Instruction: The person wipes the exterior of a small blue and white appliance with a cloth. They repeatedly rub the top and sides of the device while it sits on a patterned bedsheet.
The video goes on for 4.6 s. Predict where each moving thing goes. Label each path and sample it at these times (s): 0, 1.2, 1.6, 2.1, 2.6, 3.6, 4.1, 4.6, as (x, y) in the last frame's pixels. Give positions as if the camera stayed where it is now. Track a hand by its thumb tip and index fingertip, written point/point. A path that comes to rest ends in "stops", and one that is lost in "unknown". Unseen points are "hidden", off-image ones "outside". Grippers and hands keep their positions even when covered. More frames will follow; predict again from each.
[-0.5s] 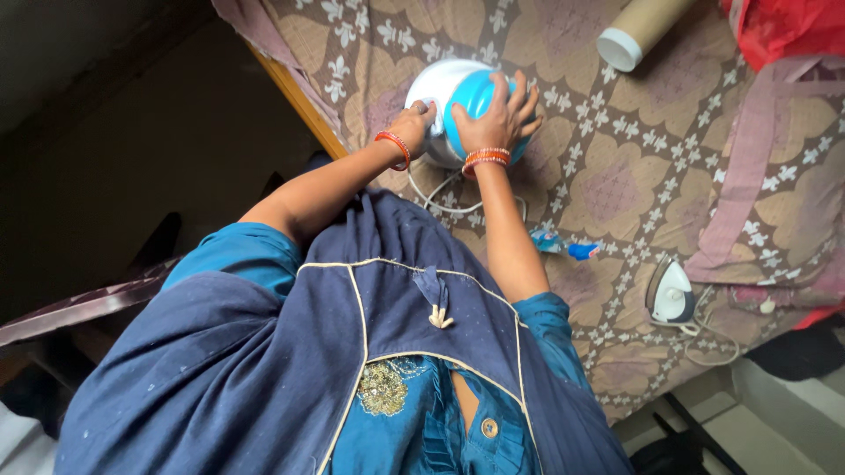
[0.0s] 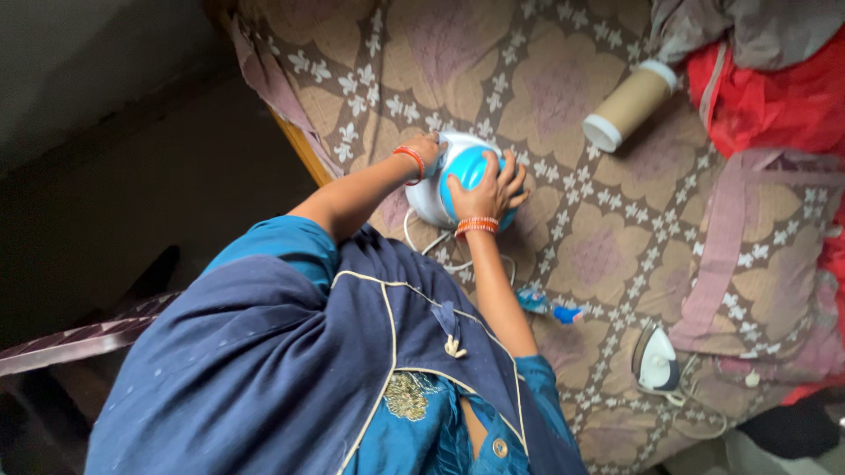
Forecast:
pale blue wiping cloth: (440, 149) (423, 194) (448, 177) (472, 144) (488, 140) (443, 191) (451, 163) (479, 138)
left hand: (435, 158)/(445, 146) (423, 188)/(433, 168) (433, 184)/(456, 164) (460, 152)/(479, 144) (475, 147)/(490, 142) (430, 201)/(453, 181) (440, 169)/(464, 154) (477, 142)/(471, 132)
right hand: (451, 179)/(485, 154) (458, 175)/(495, 152) (485, 163)/(498, 150) (481, 167)/(494, 152) (484, 171)/(493, 152) (488, 166)/(498, 150) (485, 170)/(495, 152) (477, 176)/(487, 159)

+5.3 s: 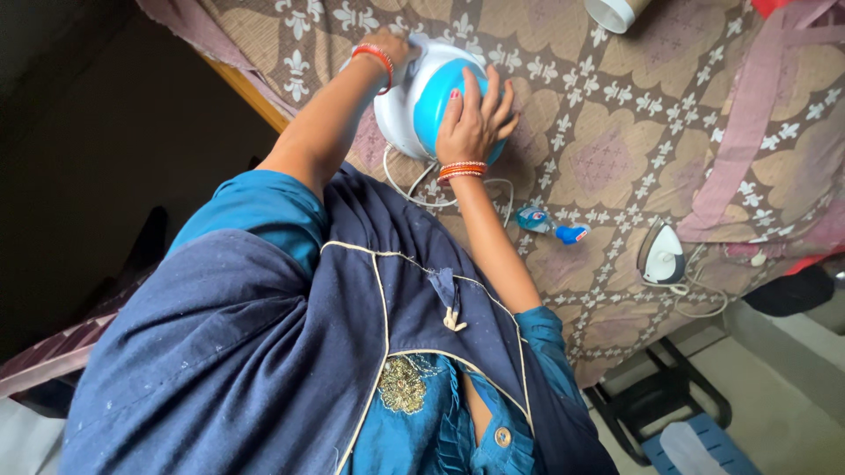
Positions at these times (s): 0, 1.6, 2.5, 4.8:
blue and white round appliance: (440, 103) (442, 123) (449, 117) (451, 116)
pale blue wiping cloth: (413, 53) (346, 111) hidden hidden
left hand: (397, 66)/(412, 57) (382, 122)/(383, 113) unknown
right hand: (455, 96)/(467, 70) (464, 101)/(477, 78) (467, 107)/(476, 82) (468, 112)/(479, 86)

